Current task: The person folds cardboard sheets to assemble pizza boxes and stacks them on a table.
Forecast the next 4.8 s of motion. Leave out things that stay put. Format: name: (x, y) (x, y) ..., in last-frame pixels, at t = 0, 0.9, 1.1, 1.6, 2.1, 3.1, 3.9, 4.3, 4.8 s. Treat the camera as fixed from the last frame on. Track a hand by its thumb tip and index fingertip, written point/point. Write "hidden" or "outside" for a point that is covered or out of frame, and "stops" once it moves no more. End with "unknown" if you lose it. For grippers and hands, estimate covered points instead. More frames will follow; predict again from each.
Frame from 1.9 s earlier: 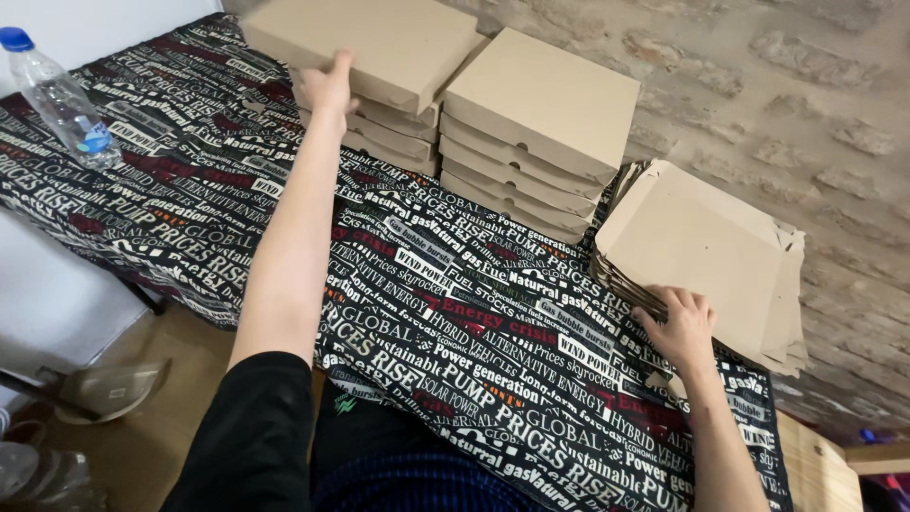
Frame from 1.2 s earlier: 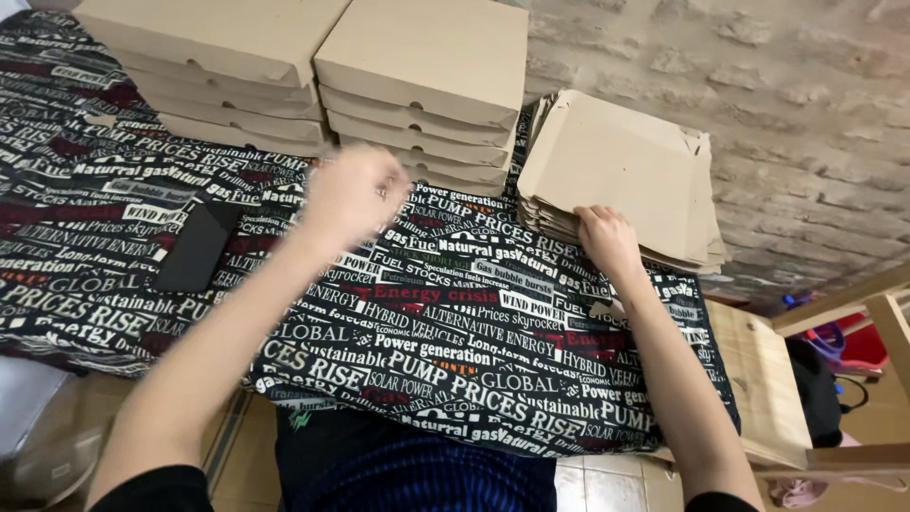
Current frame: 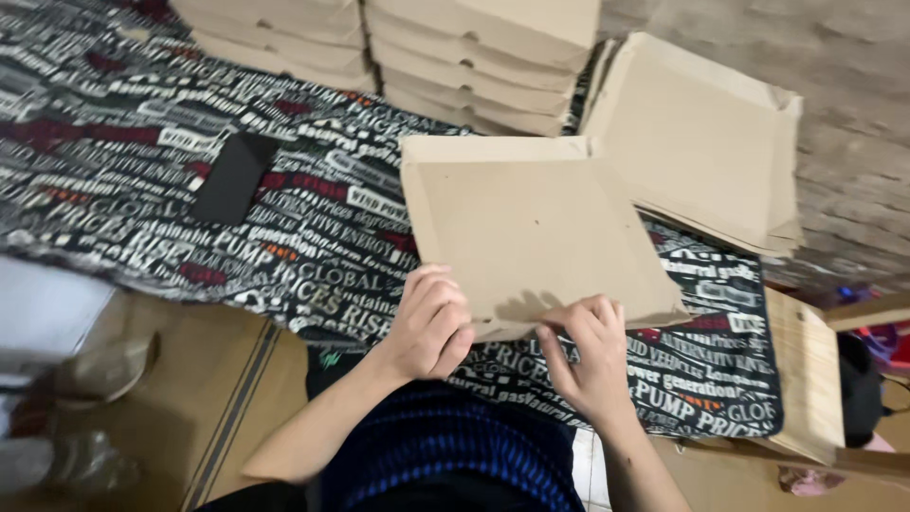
cardboard pizza box base: (533, 228) (505, 223) (494, 215) (477, 232) (449, 229) (441, 233) (499, 271) (471, 249) (462, 240)
left hand: (466, 324)/(461, 329) (441, 319)/(421, 303) (412, 291)/(415, 279) (461, 338)/(462, 340) (478, 347)/(465, 346) (450, 344)/(460, 327) (381, 304)/(373, 287) (369, 242)/(369, 241) (476, 371)/(462, 382)
right hand: (541, 327)/(544, 327) (552, 336)/(559, 312) (570, 336)/(570, 322) (563, 349)/(552, 331) (520, 292)/(516, 287) (491, 323)/(485, 298) (638, 405)/(635, 332) (537, 364)/(530, 340) (504, 339)/(507, 335)

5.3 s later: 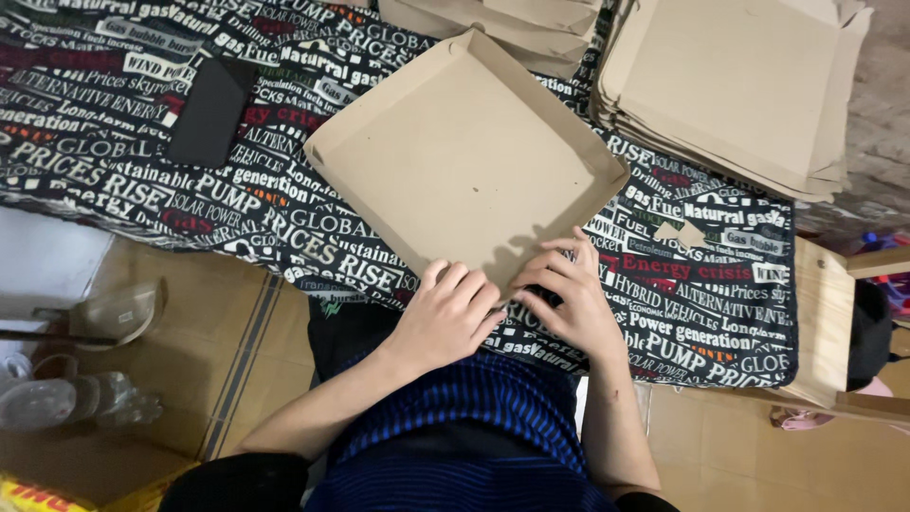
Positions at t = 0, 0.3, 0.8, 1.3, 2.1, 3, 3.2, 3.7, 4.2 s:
cardboard pizza box base: (472, 179) (481, 188) (448, 165) (479, 183) (468, 178) (469, 178) (457, 152) (442, 138) (442, 138)
cardboard pizza box lid: (735, 78) (735, 78) (735, 78) (735, 78) (735, 78) (735, 78) (735, 78) (735, 78) (757, 51)
left hand: (503, 310)/(488, 297) (463, 323)/(455, 321) (355, 269)/(360, 270) (463, 321)/(469, 301) (524, 320)/(506, 299) (532, 303)/(557, 293) (511, 265)/(530, 262) (485, 252)/(507, 247) (498, 254)/(505, 247)
right hand: (511, 293)/(514, 289) (566, 277)/(562, 271) (597, 256)/(574, 241) (566, 272)/(563, 262) (522, 300)/(526, 298) (612, 212)/(603, 201) (666, 147)/(668, 127) (677, 151)/(677, 122) (691, 152)/(683, 119)

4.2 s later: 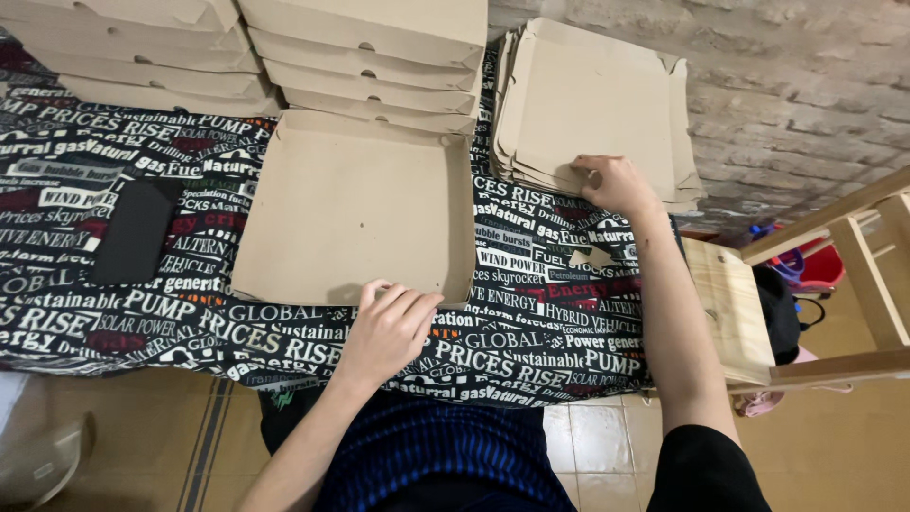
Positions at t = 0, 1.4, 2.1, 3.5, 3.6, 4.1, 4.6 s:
cardboard pizza box lid: (597, 111) (581, 117) (545, 209) (474, 272) (460, 284) (376, 327) (383, 290)
left hand: (434, 308)/(440, 301) (432, 295)/(439, 287) (499, 282)/(512, 237) (460, 341)/(435, 306) (468, 373)/(451, 336) (434, 342)/(447, 307) (407, 351)/(397, 343)
right hand: (584, 190)/(571, 165) (636, 211)/(635, 217) (546, 297)/(543, 298) (525, 320)/(520, 315) (499, 320)/(491, 313) (468, 325)/(458, 298) (546, 296)/(538, 273)

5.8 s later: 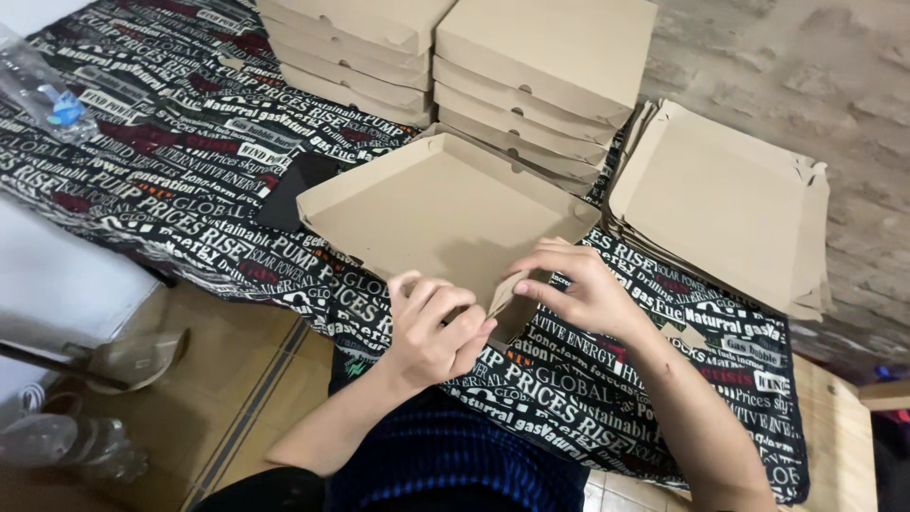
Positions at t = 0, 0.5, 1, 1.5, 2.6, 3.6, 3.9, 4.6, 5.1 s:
cardboard pizza box lid: (448, 220) (469, 230) (472, 231) (517, 236) (468, 235) (481, 243) (525, 175) (646, 202) (520, 247)
left hand: (493, 321)/(481, 318) (513, 320)/(483, 300) (521, 350)/(488, 316) (362, 326)/(351, 282) (489, 322)/(477, 314) (495, 333)/(473, 328) (335, 169)/(331, 141) (427, 232)/(425, 205) (439, 222)/(423, 189)
right hand: (513, 286)/(504, 279) (510, 313)/(498, 304) (512, 326)/(500, 318) (694, 329)/(707, 238) (531, 288)/(531, 287) (525, 328)/(517, 310) (642, 231)/(665, 224) (777, 223)/(767, 202) (618, 234)/(634, 237)

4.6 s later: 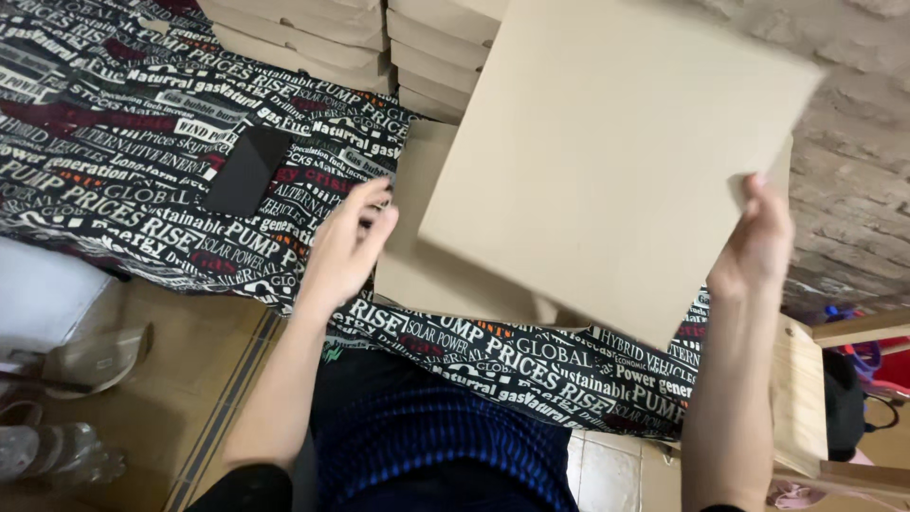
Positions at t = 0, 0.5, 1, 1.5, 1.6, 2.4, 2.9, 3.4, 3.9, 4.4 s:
cardboard pizza box lid: (619, 164) (492, 218) (470, 278) (476, 255) (474, 268) (470, 235) (472, 243) (467, 244) stops
left hand: (394, 209)/(391, 179) (407, 196)/(387, 162) (376, 247)/(369, 206) (372, 219)/(384, 200) (371, 242)/(382, 216) (365, 313)/(373, 238) (367, 312)/(367, 247) (348, 312)/(354, 278) (355, 315)/(363, 281) (327, 306)/(346, 283)
right hand: (747, 179)/(737, 158) (592, 198)/(606, 200) (584, 265)/(581, 255) (579, 221)/(586, 209) (578, 234)/(586, 221) (554, 375)/(561, 316) (556, 371)/(565, 345) (536, 377)/(546, 355) (527, 371)/(542, 336) (522, 368)/(539, 335)

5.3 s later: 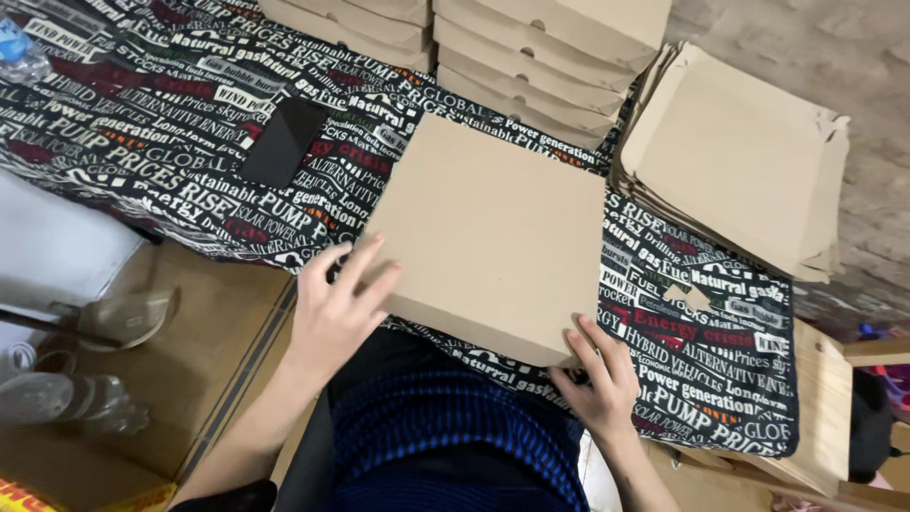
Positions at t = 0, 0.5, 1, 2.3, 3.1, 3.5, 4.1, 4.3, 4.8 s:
cardboard pizza box lid: (491, 235) (568, 135) outside outside stops
flat cardboard box sheet: (739, 156) (739, 156) (739, 156) (739, 156) (744, 201) (739, 217) (723, 229) (724, 237) (713, 224)
left hand: (371, 279)/(392, 268) (391, 119)/(391, 106) outside (623, 156)/(639, 149) (668, 219)/(666, 222) (665, 264)/(685, 233) (635, 270)/(624, 240) (643, 291)/(666, 271) (622, 230)/(614, 208)
right hand: (557, 352)/(574, 333) (651, 215)/(741, 164) outside (643, 187)/(650, 181) (696, 254)/(700, 246) (691, 284)/(696, 273) (706, 310)/(721, 292) (718, 318)/(723, 303) (778, 318)/(785, 319)

